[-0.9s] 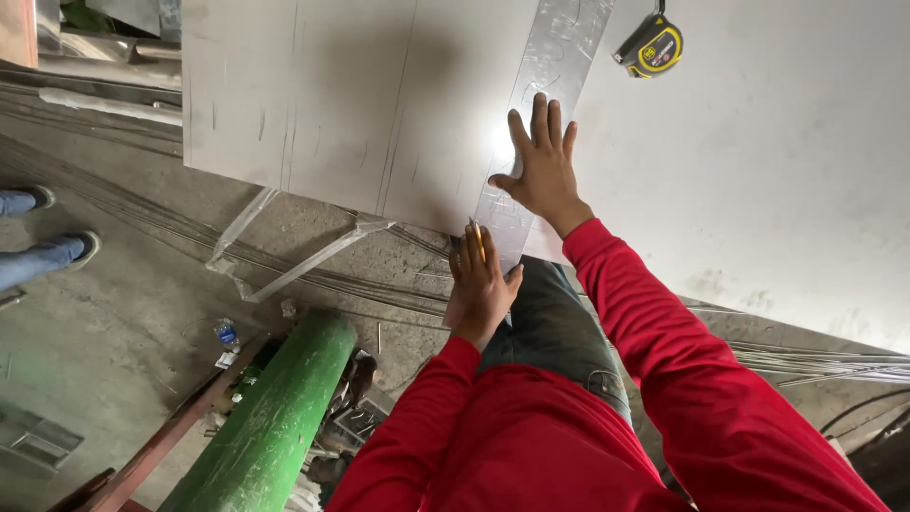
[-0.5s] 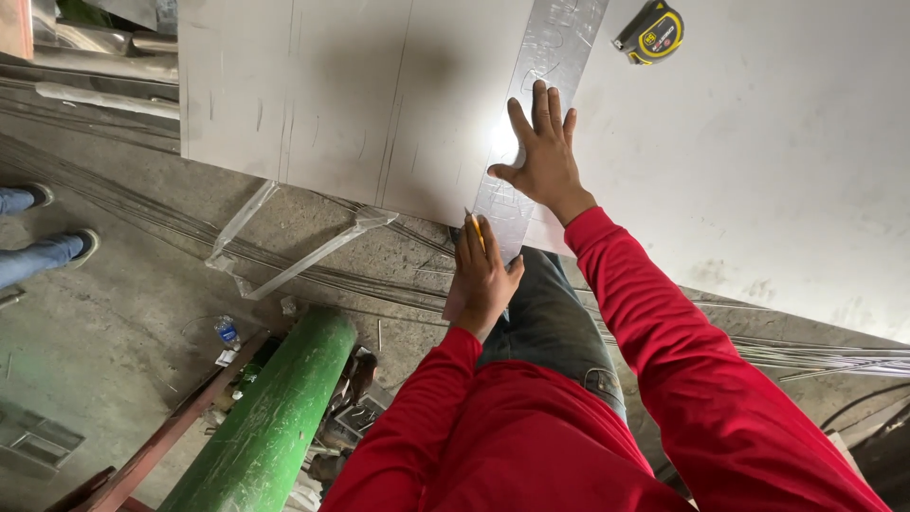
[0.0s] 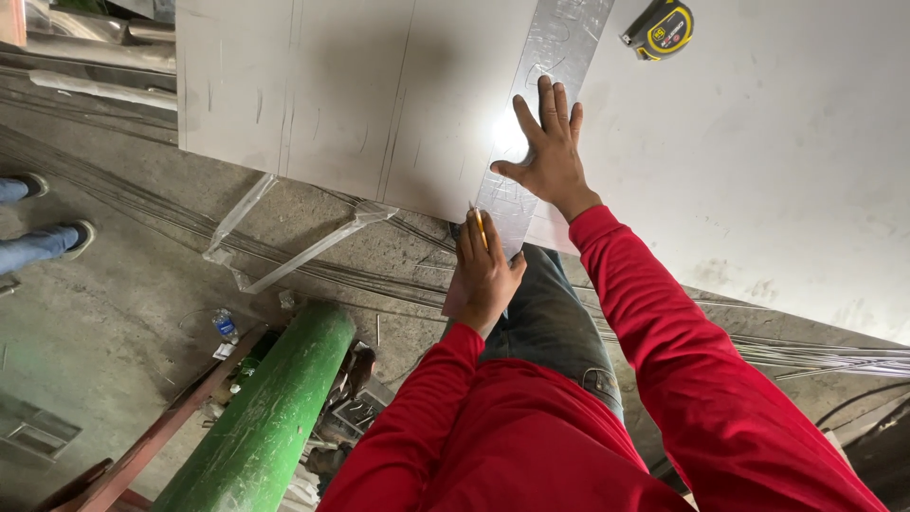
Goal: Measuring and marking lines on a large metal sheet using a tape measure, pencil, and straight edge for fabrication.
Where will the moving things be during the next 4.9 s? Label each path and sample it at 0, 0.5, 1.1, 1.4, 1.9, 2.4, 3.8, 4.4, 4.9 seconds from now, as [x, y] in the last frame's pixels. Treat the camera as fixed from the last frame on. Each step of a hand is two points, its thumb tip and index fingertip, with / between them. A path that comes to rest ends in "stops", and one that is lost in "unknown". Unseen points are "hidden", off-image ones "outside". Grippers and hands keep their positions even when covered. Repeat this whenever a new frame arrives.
yellow pencil: [481, 228] [480, 226] [482, 227] [481, 226] [480, 223] [477, 175] hidden hidden outside
long metal straight edge: [536, 111] [537, 109] [540, 103] [545, 97] [555, 53] outside outside outside outside
left hand: [520, 249]/[484, 214] [522, 247]/[485, 214] [522, 248]/[487, 213] [520, 253]/[489, 214] [523, 249]/[487, 209] [550, 209]/[488, 163] outside outside outside
right hand: [487, 167]/[515, 98] [487, 166]/[516, 96] [488, 167]/[515, 96] [489, 167]/[514, 95] [528, 21]/outside outside outside outside outside

